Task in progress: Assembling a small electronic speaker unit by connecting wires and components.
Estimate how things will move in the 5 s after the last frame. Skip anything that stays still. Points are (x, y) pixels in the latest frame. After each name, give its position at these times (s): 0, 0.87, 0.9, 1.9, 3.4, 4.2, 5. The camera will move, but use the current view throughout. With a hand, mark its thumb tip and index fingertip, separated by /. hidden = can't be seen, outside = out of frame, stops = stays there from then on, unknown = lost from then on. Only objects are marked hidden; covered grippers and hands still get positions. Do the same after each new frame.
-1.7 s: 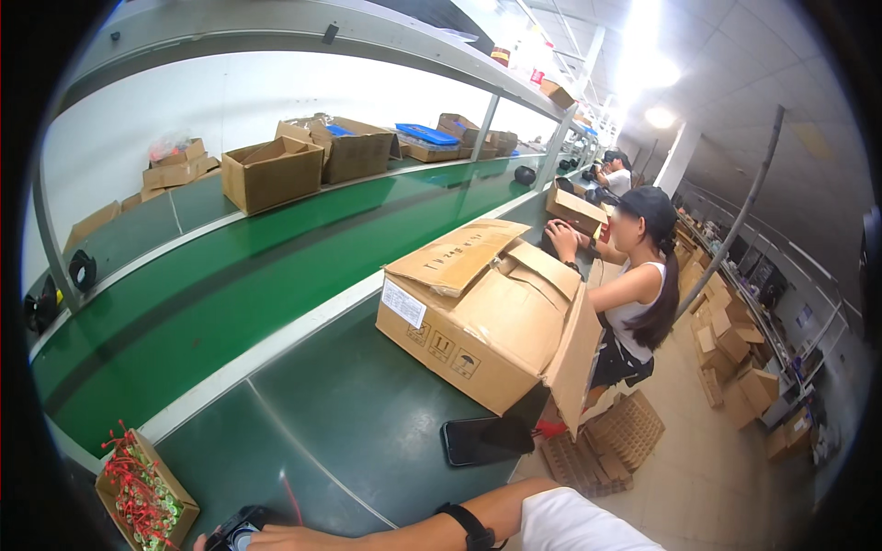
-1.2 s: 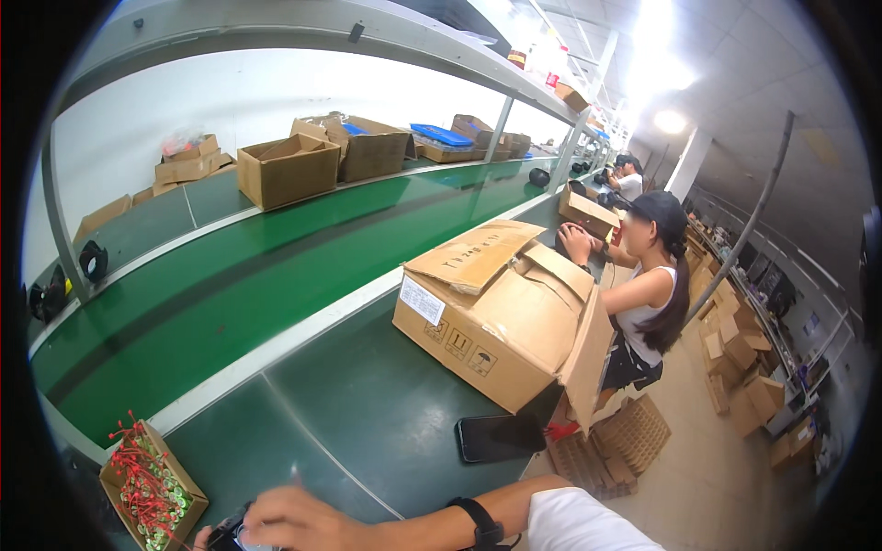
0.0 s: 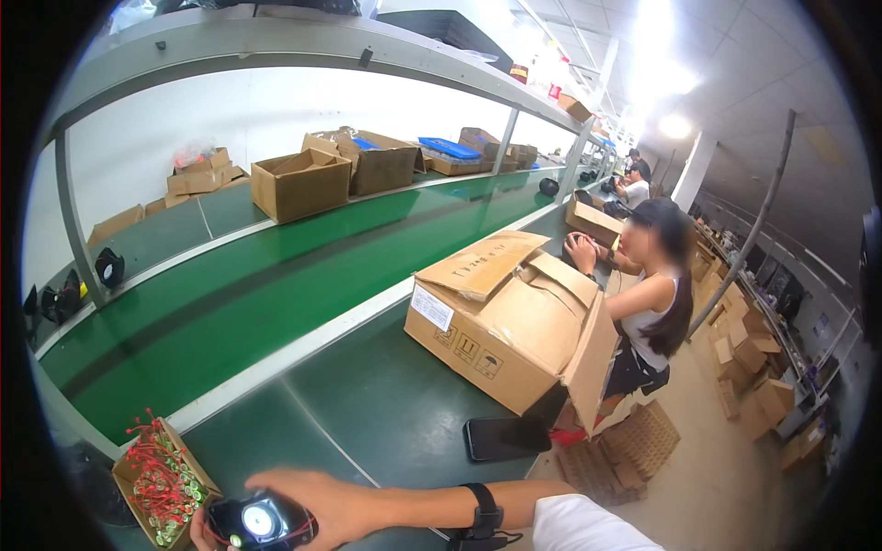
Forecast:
black speaker housing: (259, 522) (250, 292) (251, 299) (263, 301) (284, 273) (291, 276) (310, 261)
left hand: (231, 545)/(203, 510) (248, 550)/(224, 518) outside/(225, 520) outside/(238, 520) outside/(251, 523) outside/(251, 524) outside/(258, 529)
right hand: outside/(252, 485) (274, 328)/(298, 296) (273, 329)/(297, 299) (259, 331)/(288, 290) (280, 307)/(309, 273) (279, 311)/(311, 274) (325, 276)/(333, 252)

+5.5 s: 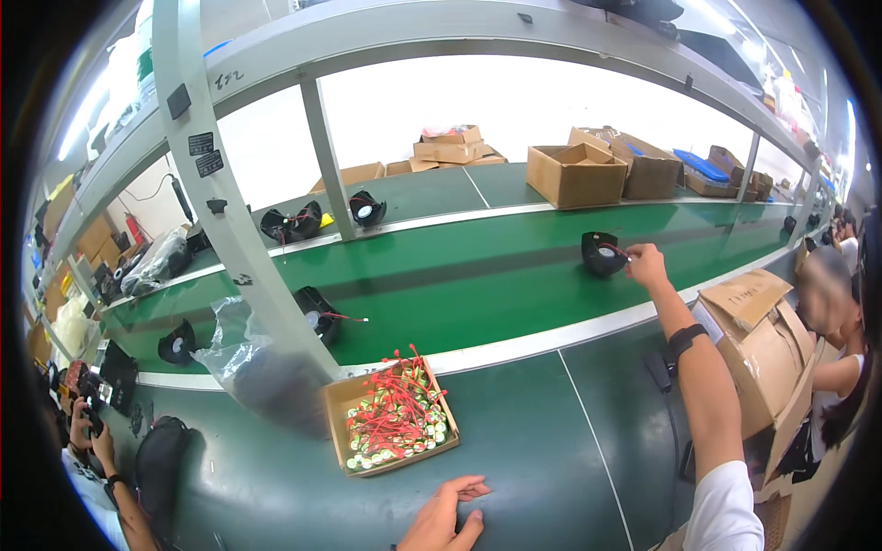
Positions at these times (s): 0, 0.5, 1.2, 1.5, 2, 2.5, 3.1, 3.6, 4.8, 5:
black speaker housing: (601, 253) (625, 274) stops
black speaker housing: (316, 314) (316, 314) (316, 314) (316, 314) (316, 314) (316, 314) (316, 314) (316, 314) (508, 490) (475, 550)
left hand: (478, 515)/(478, 479) (470, 517)/(474, 482) (472, 516)/(481, 485) (472, 516)/(481, 488) (472, 516)/(482, 490) (473, 516)/(484, 493) (475, 516)/(487, 498) (476, 516)/(489, 502) (484, 506)/(452, 457) (491, 505)/(457, 452)
right hand: (628, 258)/(623, 251) (490, 343)/(480, 338) (464, 391)/(455, 389) (460, 396)/(454, 394) (457, 396)/(451, 394) (522, 359)/(539, 343) (615, 330)/(631, 316) (603, 338)/(613, 322) (570, 408)/(558, 392) (577, 440)/(569, 412)

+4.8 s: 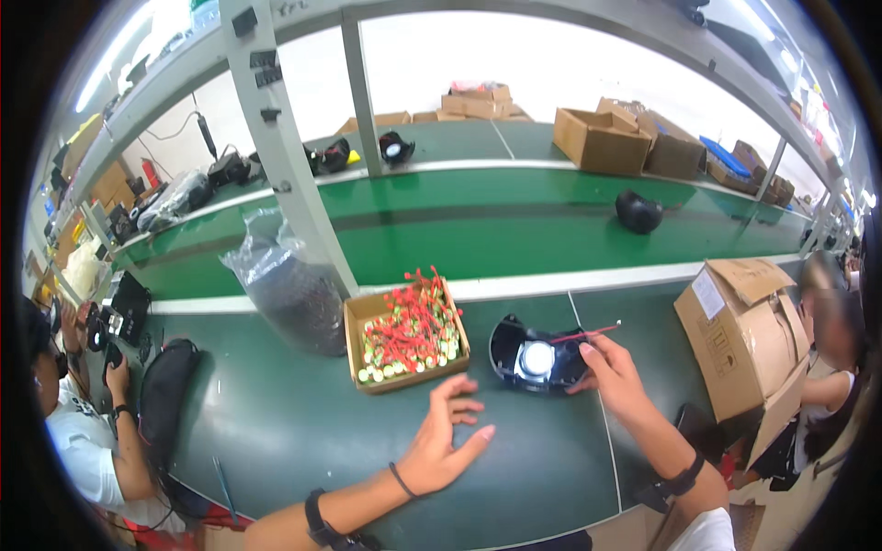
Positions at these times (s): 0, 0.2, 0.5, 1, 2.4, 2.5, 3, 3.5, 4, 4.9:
black speaker housing: (537, 358) (514, 417) (506, 424) (489, 429) (509, 416) (516, 418) (517, 419) (517, 420) (516, 424) (510, 422)
green battery with red wire: hidden hidden hidden hidden (593, 313) (589, 331) (539, 417) (531, 445) (512, 455) (508, 459)
left hand: (489, 432)/(466, 378) (496, 432)/(471, 373) (492, 429)/(478, 382) (499, 426)/(487, 382) (502, 452)/(461, 371) (507, 464)/(471, 374) (509, 462)/(496, 388) (513, 467)/(501, 390) (518, 485)/(499, 398) (511, 481)/(498, 396)
right hand: (581, 346)/(571, 332) (586, 374)/(581, 348) (532, 292)/(526, 281) (378, 327)/(385, 304) (595, 334)/(593, 298) (586, 352)/(581, 319) (542, 425)/(549, 400) (527, 457)/(548, 431) (517, 469)/(523, 447) (518, 480)/(514, 463)

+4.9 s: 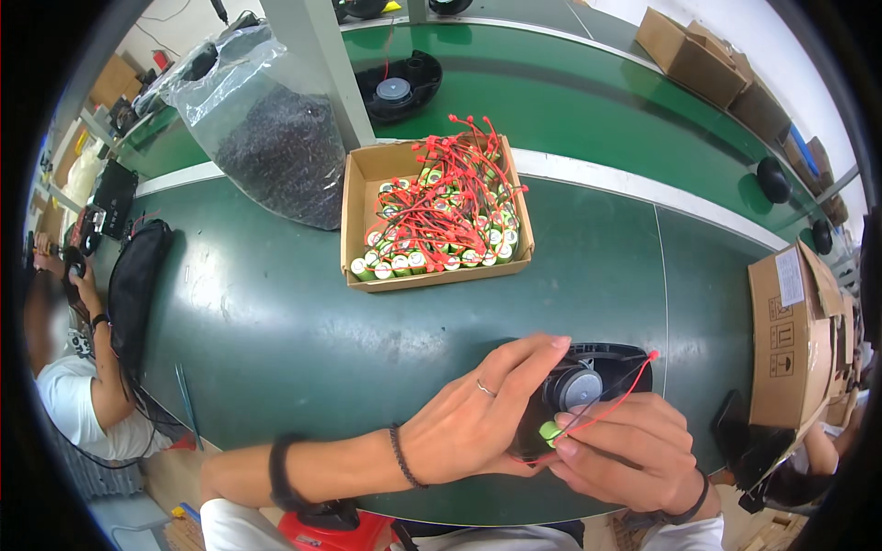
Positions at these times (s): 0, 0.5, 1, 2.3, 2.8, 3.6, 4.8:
black speaker housing: (579, 390) (572, 390) (568, 383) (585, 372) (634, 19) (675, 10) (675, 10)
black speaker housing: (397, 88) (397, 88) (397, 88) (397, 88) (397, 88) (498, 54) (591, 401)
green battery with red wire: (551, 433) (538, 423) (530, 411) (533, 394) (602, 70) hidden hidden
left hand: (539, 448)/(562, 337) (533, 440)/(552, 328) (539, 442)/(544, 316) (526, 408)/(536, 312) (534, 372)/(537, 298) (550, 346)/(550, 287) (551, 403)/(544, 302)
right hand: (554, 460)/(564, 448) (571, 452)/(552, 428) (573, 429)/(575, 407) (586, 408)/(589, 402) (609, 103)/(619, 93) (533, 100)/(523, 66) (409, 282)/(402, 240)

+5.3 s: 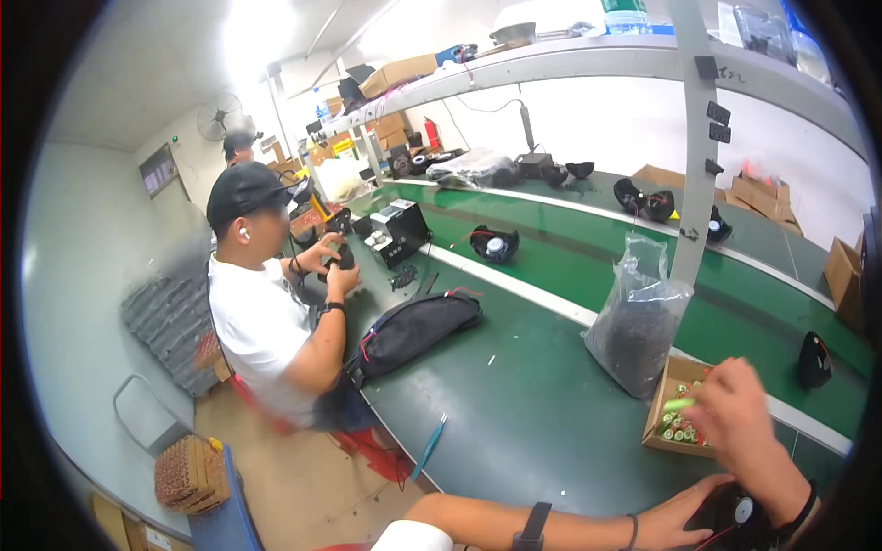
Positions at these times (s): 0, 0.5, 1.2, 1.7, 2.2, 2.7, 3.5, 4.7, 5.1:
black speaker housing: (730, 515) (741, 509) (744, 492) (752, 511) (746, 514) (742, 518) (752, 510) (741, 518) (822, 357)
green battery with red wire: (679, 405) (714, 458) (748, 524) (733, 533) (722, 537) (719, 539) (722, 530) (722, 519) hidden
left hand: (707, 537)/(726, 488) (702, 535)/(729, 481) (687, 539)/(720, 470) outside/(733, 488) outside/(739, 493) outside/(738, 497) (705, 544)/(738, 483) (722, 525)/(732, 478) (720, 509)/(726, 480)

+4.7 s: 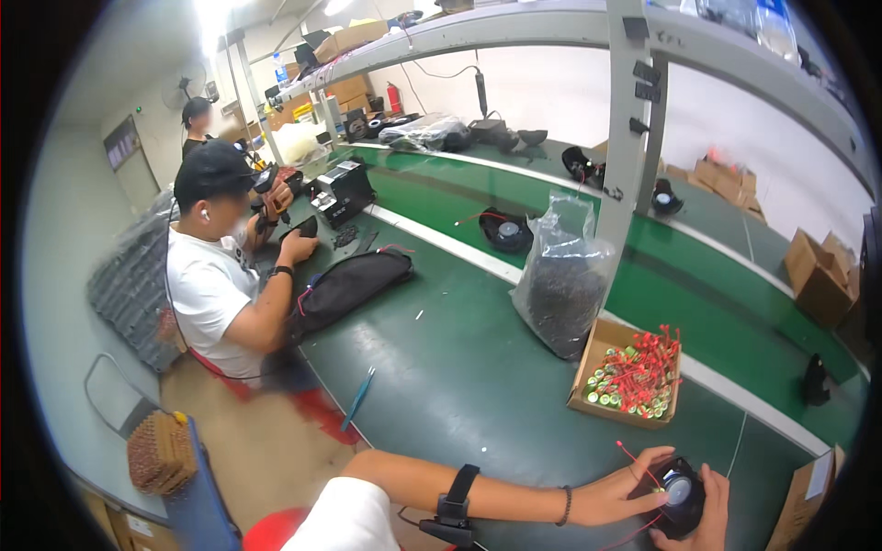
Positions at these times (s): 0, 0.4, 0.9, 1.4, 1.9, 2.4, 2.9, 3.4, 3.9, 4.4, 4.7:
black speaker housing: (673, 496) (767, 331) (717, 300) (730, 274) stops
black speaker housing: (506, 231) (506, 231) (506, 231) (506, 231) (506, 231) (506, 231) (565, 238) (702, 261) (682, 469) (678, 471) (671, 469)
left hand: (659, 499)/(669, 449) (655, 481)/(663, 450) (656, 488)/(664, 468) (650, 501)/(654, 499) (646, 514)/(652, 509) (640, 515)/(647, 513) (643, 514)/(650, 511) (647, 499)/(661, 455) (645, 508)/(661, 432) (640, 513)/(655, 429) (639, 516)/(656, 434)
right hand: (654, 536)/(707, 464) (754, 359)/(783, 330) (708, 327)/(743, 302) (631, 285)/(634, 256) (589, 268)/(586, 261) (614, 295)/(606, 251) (591, 280)/(581, 260) (688, 337)/(709, 304) (638, 514)/(659, 454) (601, 356)/(595, 343) (603, 349)/(597, 331)

